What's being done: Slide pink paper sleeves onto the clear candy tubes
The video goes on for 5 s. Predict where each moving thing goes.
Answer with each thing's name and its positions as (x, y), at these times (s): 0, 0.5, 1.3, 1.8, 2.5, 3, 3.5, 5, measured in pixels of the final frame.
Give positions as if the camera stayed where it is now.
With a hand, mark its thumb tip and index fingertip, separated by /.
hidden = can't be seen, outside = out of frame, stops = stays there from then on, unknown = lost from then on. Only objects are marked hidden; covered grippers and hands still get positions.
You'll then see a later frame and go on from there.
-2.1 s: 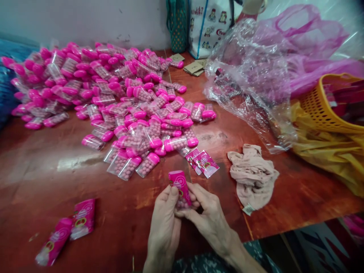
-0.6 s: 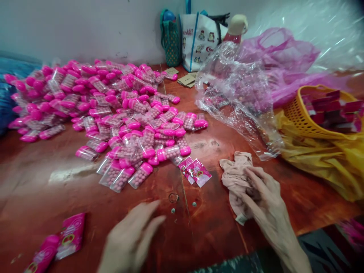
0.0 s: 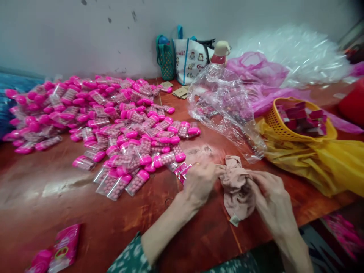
pink printed sleeve: hidden hidden (186, 196) (188, 187) (189, 190) (188, 182) (191, 184) (187, 195)
small stack of pink printed sleeves: (183, 172) (183, 188) (176, 193) (181, 196) (175, 191) (178, 185) (177, 188) (177, 188)
left hand: (220, 169)/(214, 174) (174, 202)/(182, 191) (180, 194)/(181, 200) (185, 193)/(183, 196) (174, 189)/(177, 179) (182, 188)/(180, 175) (180, 186)/(181, 187) (182, 190)/(183, 187)
right hand: (248, 180)/(241, 175) (192, 197)/(188, 193) (186, 195)/(189, 191) (196, 183)/(192, 188) (199, 184)/(194, 189) (198, 181)/(192, 176) (198, 179)/(192, 179) (191, 192)/(185, 195)

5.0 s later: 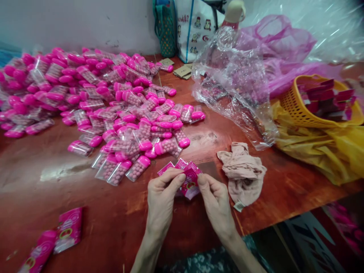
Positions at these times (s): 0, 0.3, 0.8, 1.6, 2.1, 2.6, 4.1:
pink printed sleeve: (191, 182) (178, 186) (160, 191) (131, 195) (98, 199) (114, 191) (126, 179)
clear candy tube with pink cap: (138, 168) (138, 168) (138, 168) (138, 168) (149, 178) (136, 192) (155, 185)
left hand: (185, 177)/(186, 174) (172, 183)/(171, 181) (153, 182)/(151, 190) (119, 188)/(121, 189) (77, 196)/(74, 201) (92, 188)/(105, 185) (133, 176)/(136, 168)
right hand: (194, 179)/(188, 182) (178, 189)/(175, 198) (166, 190)/(166, 190) (144, 182)/(148, 198) (139, 198)/(138, 200) (139, 216)/(120, 213) (161, 193)/(151, 179)

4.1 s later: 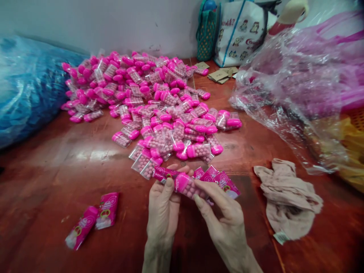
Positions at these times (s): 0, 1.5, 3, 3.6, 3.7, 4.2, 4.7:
pink printed sleeve: (166, 177) (179, 171) (180, 162) (183, 165) (202, 172) (223, 177) (239, 177)
clear candy tube with pink cap: (191, 188) (195, 192) (194, 184) (188, 185) (202, 190) (210, 199) (223, 199)
left hand: (174, 176)/(174, 167) (187, 183)/(193, 177) (186, 181)/(191, 185) (190, 186)/(192, 179) (202, 193)/(204, 185) (216, 207)/(219, 203) (228, 218)/(228, 199)
right hand: (200, 199)/(193, 183) (201, 205)/(202, 187) (197, 194)/(201, 181) (209, 195)/(209, 179) (207, 191)/(211, 173) (210, 190)/(210, 199) (216, 183)/(213, 188)

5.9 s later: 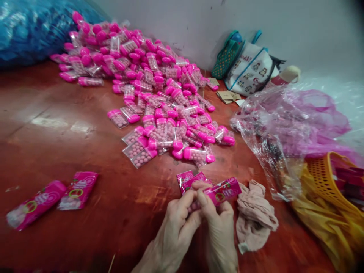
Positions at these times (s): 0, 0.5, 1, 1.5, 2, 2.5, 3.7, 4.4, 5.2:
pink printed sleeve: (222, 191) (216, 187) (212, 177) (216, 184) (218, 193) (211, 182) (175, 175) (178, 183) (171, 186)
clear candy tube with pink cap: (200, 199) (197, 199) (194, 191) (197, 192) (198, 196) (203, 197) (180, 194) (180, 189) (172, 189)
left hand: (204, 210)/(209, 207) (203, 208)/(205, 206) (197, 195)/(198, 185) (198, 196)/(200, 187) (196, 201)/(200, 189) (201, 209)/(201, 182) (173, 180)/(183, 181) (173, 178)/(185, 186) (169, 177)/(166, 170)
right hand: (197, 193)/(196, 191) (197, 190)/(196, 195) (205, 190)/(197, 201) (207, 189)/(203, 190) (196, 197)/(194, 206) (204, 191)/(197, 195) (185, 204)/(177, 212) (183, 198)/(177, 194) (186, 207)/(181, 193)

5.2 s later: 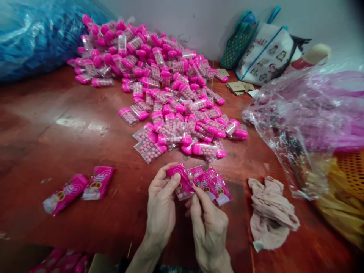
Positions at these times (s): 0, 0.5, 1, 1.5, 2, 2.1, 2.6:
pink printed sleeve: hidden (204, 190) (206, 191) (210, 193) (209, 200) (210, 199) (205, 195)
right hand: (196, 201)/(191, 188) (216, 195)/(222, 189) (214, 193)/(215, 192) (217, 201)/(215, 202) (216, 204)/(209, 216) (218, 206)/(209, 217) (209, 202)/(208, 214)

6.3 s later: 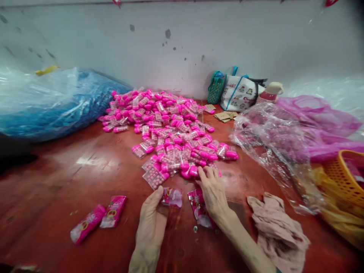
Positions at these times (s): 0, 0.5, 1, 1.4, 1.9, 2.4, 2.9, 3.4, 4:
clear candy tube with pink cap: (200, 172) (194, 185) (188, 202) (193, 198) (188, 204) (190, 206) (192, 212) (196, 208) (198, 209)
left hand: (163, 190)/(163, 188) (159, 185)/(159, 183) (165, 185)/(167, 187) (168, 187)/(171, 189) (169, 188)/(170, 188) (172, 188)/(172, 189) (171, 188)/(175, 190) (174, 188)/(178, 190) (184, 199)/(184, 204)
right hand: (201, 177)/(196, 168) (203, 199)/(197, 184) (203, 215)/(193, 199) (205, 212)/(198, 196) (203, 222)/(190, 206) (199, 219)/(192, 203) (202, 222)/(196, 208) (206, 216)/(201, 203) (208, 217)/(206, 202)

